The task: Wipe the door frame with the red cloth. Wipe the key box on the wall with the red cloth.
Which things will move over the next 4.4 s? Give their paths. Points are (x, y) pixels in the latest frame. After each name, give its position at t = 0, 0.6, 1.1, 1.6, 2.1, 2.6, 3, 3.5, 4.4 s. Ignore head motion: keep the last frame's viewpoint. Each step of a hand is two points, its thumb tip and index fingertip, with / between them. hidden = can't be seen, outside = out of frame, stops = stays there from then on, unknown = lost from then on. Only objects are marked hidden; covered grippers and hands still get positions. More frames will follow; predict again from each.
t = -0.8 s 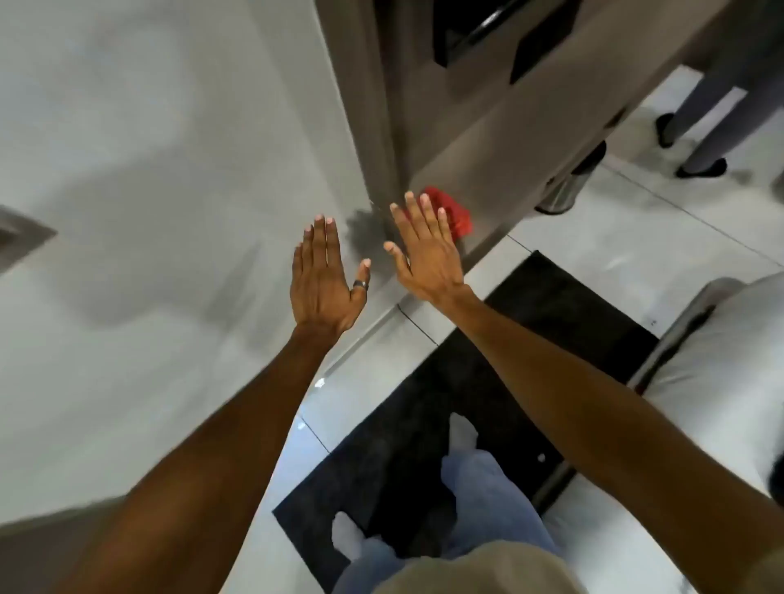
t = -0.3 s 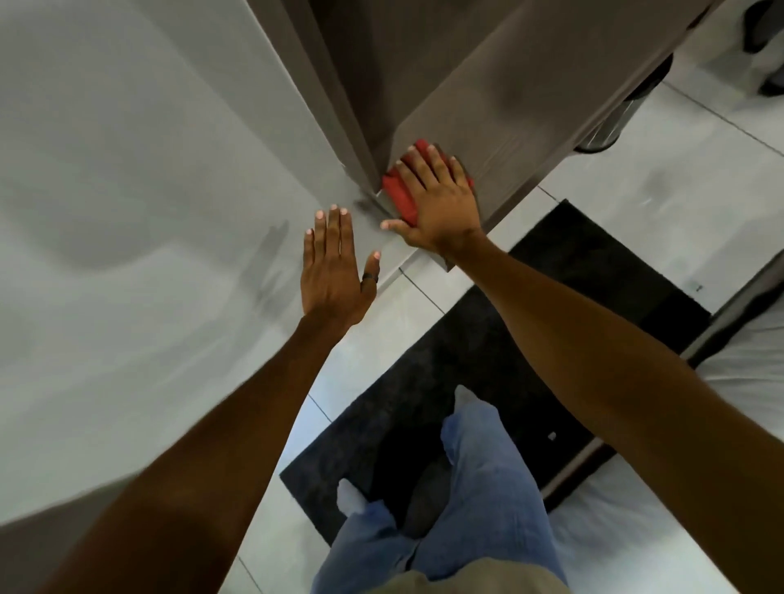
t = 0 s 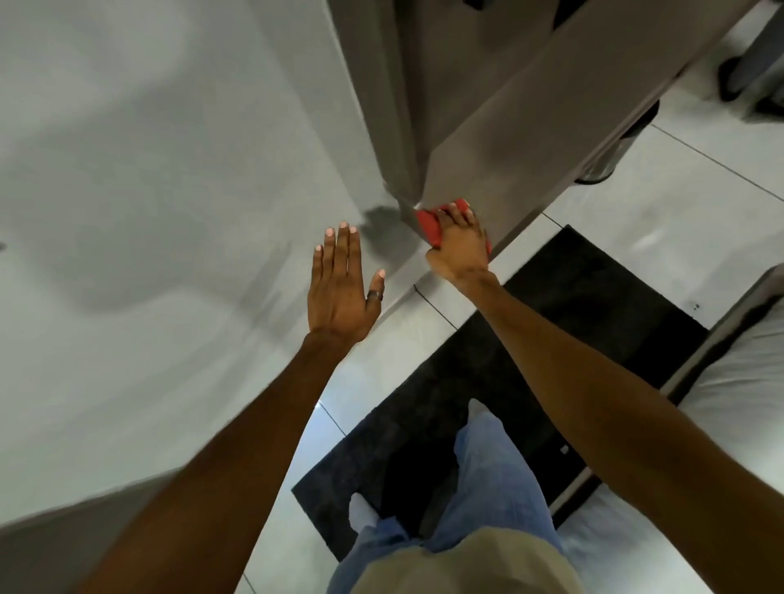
red cloth: (451, 228) outside outside outside outside outside outside outside outside
left hand: (381, 270)/(349, 229) outside outside outside outside outside outside outside outside
right hand: (432, 252)/(435, 213) outside outside outside outside outside outside outside outside

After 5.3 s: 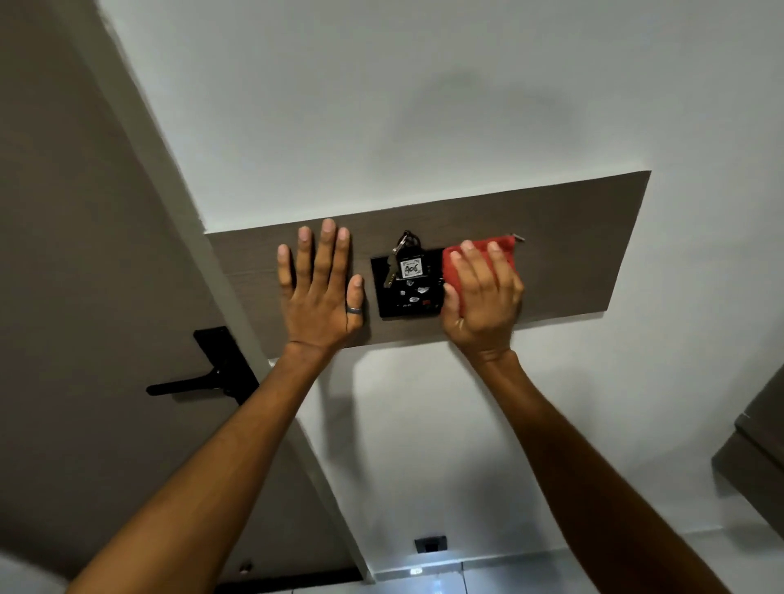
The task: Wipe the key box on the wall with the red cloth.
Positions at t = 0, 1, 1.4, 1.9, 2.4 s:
red cloth: (479, 272) (432, 295) (418, 295) (443, 288) (529, 297)
left hand: (351, 273)/(335, 230) (345, 274)/(329, 229) (348, 275)/(333, 232) (349, 270)/(334, 226) (485, 303)/(480, 255)
right hand: (458, 274)/(466, 244) (400, 302)/(412, 265) (387, 314)/(389, 280) (416, 298)/(423, 263) (529, 303)/(523, 274)

